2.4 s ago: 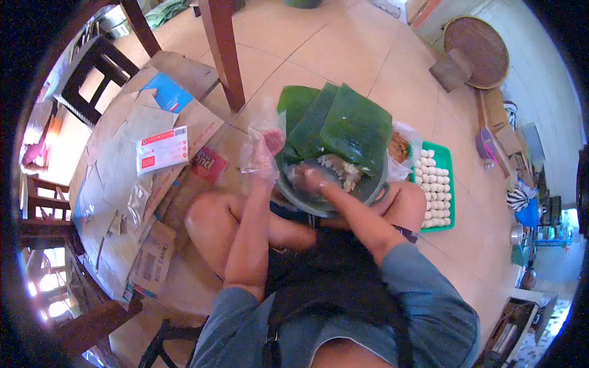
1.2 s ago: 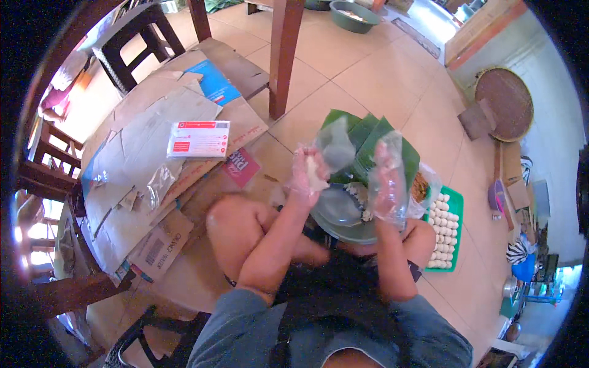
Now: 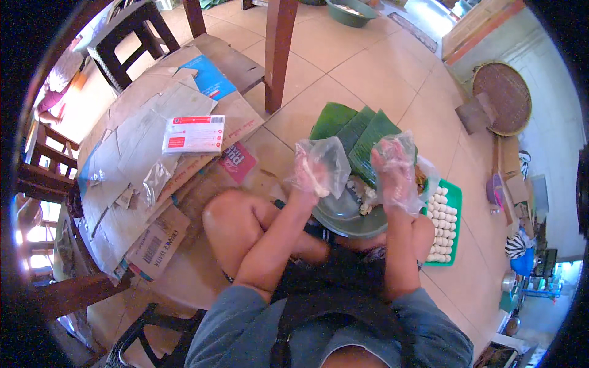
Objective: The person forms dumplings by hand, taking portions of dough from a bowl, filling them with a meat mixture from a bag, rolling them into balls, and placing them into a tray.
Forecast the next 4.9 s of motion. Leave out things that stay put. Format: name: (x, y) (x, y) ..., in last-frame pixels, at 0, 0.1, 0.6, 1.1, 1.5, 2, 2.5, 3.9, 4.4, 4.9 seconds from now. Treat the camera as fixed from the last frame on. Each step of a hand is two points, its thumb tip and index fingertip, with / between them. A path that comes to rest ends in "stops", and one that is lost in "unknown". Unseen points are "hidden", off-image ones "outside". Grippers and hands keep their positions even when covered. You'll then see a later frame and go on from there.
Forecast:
portion of white dough: (315, 180) (312, 178) hidden hidden hidden (328, 176) hidden (318, 188) (302, 168) (317, 169)
left hand: (300, 148)/(318, 145) (292, 145)/(314, 141) (298, 159)/(334, 146) (315, 165)/(336, 154) (320, 161)/(350, 167) (315, 156)/(338, 156) (314, 170)/(335, 171) (316, 172)/(330, 167) (293, 152)/(300, 143) (309, 155)/(320, 146)
right hand: (386, 160)/(390, 143) (389, 164)/(391, 147) (314, 188)/(313, 177) (313, 188)/(320, 180) (332, 195)/(333, 189) (352, 166)/(349, 155) (315, 177)/(318, 168) (329, 184)/(325, 179) (406, 168)/(405, 167) (401, 173)/(403, 170)

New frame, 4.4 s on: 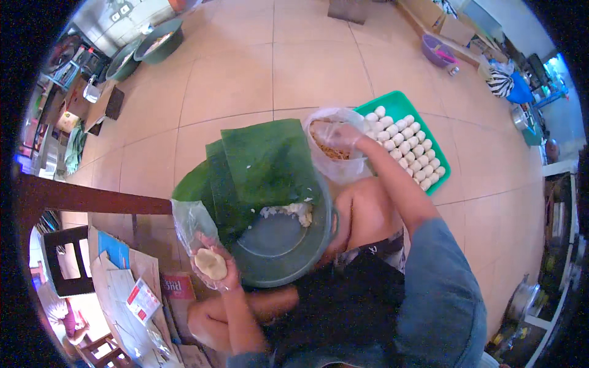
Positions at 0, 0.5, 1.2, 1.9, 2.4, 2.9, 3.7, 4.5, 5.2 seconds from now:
portion of white dough: (211, 264) (225, 249) (234, 243) (236, 244) (238, 250) (252, 245) (225, 258) stops
pinch of brown meat filling: hidden hidden hidden hidden hidden (341, 143) hidden hidden (228, 257)
left hand: (193, 260)/(191, 249) (208, 247)/(210, 227) (215, 238)/(219, 231) (217, 240)/(220, 224) (222, 242)/(222, 225) (239, 238)/(246, 221) (219, 249)/(222, 236) (235, 245)/(240, 240) (211, 251)/(215, 243)
right hand: (324, 140)/(325, 135) (331, 139)/(332, 133) (332, 124)/(334, 122) (358, 133)/(360, 129) (331, 133)/(334, 132) (341, 134)/(336, 135) (232, 266)/(223, 250) (234, 274)/(230, 262) (355, 133)/(359, 132)

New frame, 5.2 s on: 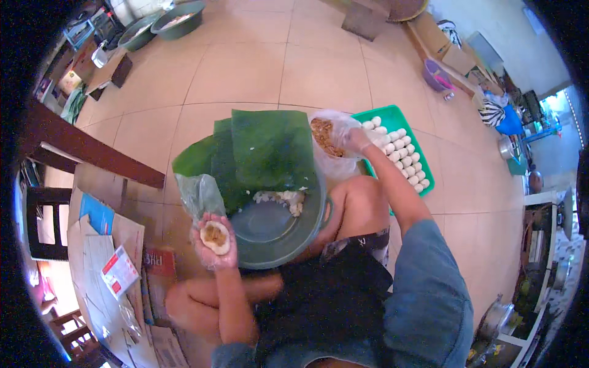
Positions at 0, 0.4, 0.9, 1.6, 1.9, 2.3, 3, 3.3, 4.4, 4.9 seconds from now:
portion of white dough: (215, 237) (219, 233) (226, 233) (233, 233) (222, 235) (221, 238) (220, 243) (210, 252) (223, 235) hidden
pinch of brown meat filling: (214, 236) (218, 231) (226, 231) (233, 229) (222, 232) (217, 237) (210, 247) (206, 252) hidden hidden
left hand: (197, 229)/(203, 220) (203, 226)/(206, 217) (208, 227)/(210, 217) (209, 227)/(220, 211) (199, 230)/(208, 215) (227, 219)/(226, 213) (201, 229)/(213, 227) (190, 240)/(200, 241) (190, 237)/(209, 213) (208, 228)/(224, 212)
right hand: (343, 136)/(346, 136) (330, 144)/(335, 144) (325, 137)/(324, 129) (248, 220)/(248, 212) (224, 233)/(227, 221) (222, 257)/(212, 238) (217, 251)/(218, 240) (217, 276)/(211, 251) (247, 242)/(242, 219) (230, 270)/(206, 242)

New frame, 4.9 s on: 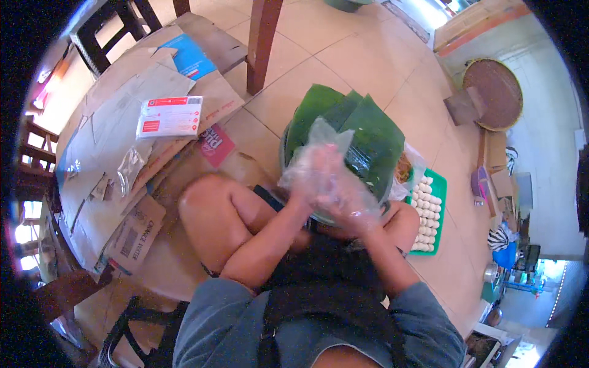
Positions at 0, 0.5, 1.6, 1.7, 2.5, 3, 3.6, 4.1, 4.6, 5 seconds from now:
portion of white dough: hidden hidden (323, 170) (321, 158) (331, 172) (321, 176) (317, 180) (318, 171) (319, 163) (318, 180)
left hand: (308, 151)/(327, 151) (322, 166)/(341, 163) (310, 150)/(325, 153) (308, 146)/(331, 146) (314, 149)/(331, 150) (305, 150)/(334, 157) (305, 150)/(337, 153) (336, 169)/(337, 165) (310, 145)/(328, 148) (315, 154)/(334, 154)
right hand: (321, 193)/(327, 157) (325, 197)/(322, 164) (322, 195)/(323, 160) (328, 193)/(334, 152) (324, 191)/(332, 153) (344, 171)/(336, 150) (311, 188)/(328, 157) (332, 189)/(335, 180) (338, 184)/(352, 157) (328, 189)/(329, 161)

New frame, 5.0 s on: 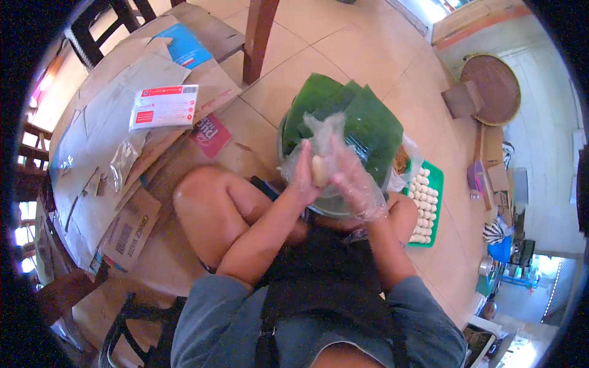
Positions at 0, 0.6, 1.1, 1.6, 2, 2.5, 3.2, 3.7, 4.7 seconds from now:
portion of white dough: (318, 170) hidden hidden hidden hidden (326, 163) (331, 180) (327, 177) (319, 171)
left hand: (315, 144)/(334, 144) (308, 143)/(330, 142) (318, 157)/(321, 155) (313, 145)/(344, 150) (316, 152)/(332, 157) (307, 138)/(332, 146) (336, 154)/(344, 169) (322, 153)/(334, 149) (310, 148)/(339, 151)
right hand: (329, 179)/(330, 150) (316, 190)/(329, 155) (320, 189)/(321, 162) (310, 171)/(329, 149) (323, 192)/(321, 166) (358, 166)/(354, 141) (365, 159)/(360, 140) (335, 177)/(346, 151) (317, 187)/(336, 151)

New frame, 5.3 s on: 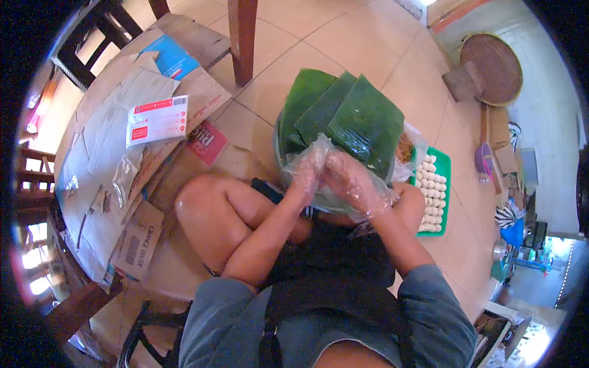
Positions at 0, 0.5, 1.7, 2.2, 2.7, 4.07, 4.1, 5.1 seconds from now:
left hand: (317, 147)/(328, 153) (300, 136)/(320, 145) (296, 140)/(327, 140) (313, 147)/(322, 150) (301, 144)/(326, 147) (297, 142)/(324, 143) (297, 144)/(325, 146) (317, 155)/(325, 164)
right hand: (319, 176)/(321, 167) (351, 169)/(361, 142) (309, 188)/(318, 151) (320, 187)/(319, 152) (333, 178)/(336, 147) (335, 177)/(330, 145) (330, 174)/(328, 146) (327, 174)/(326, 165)

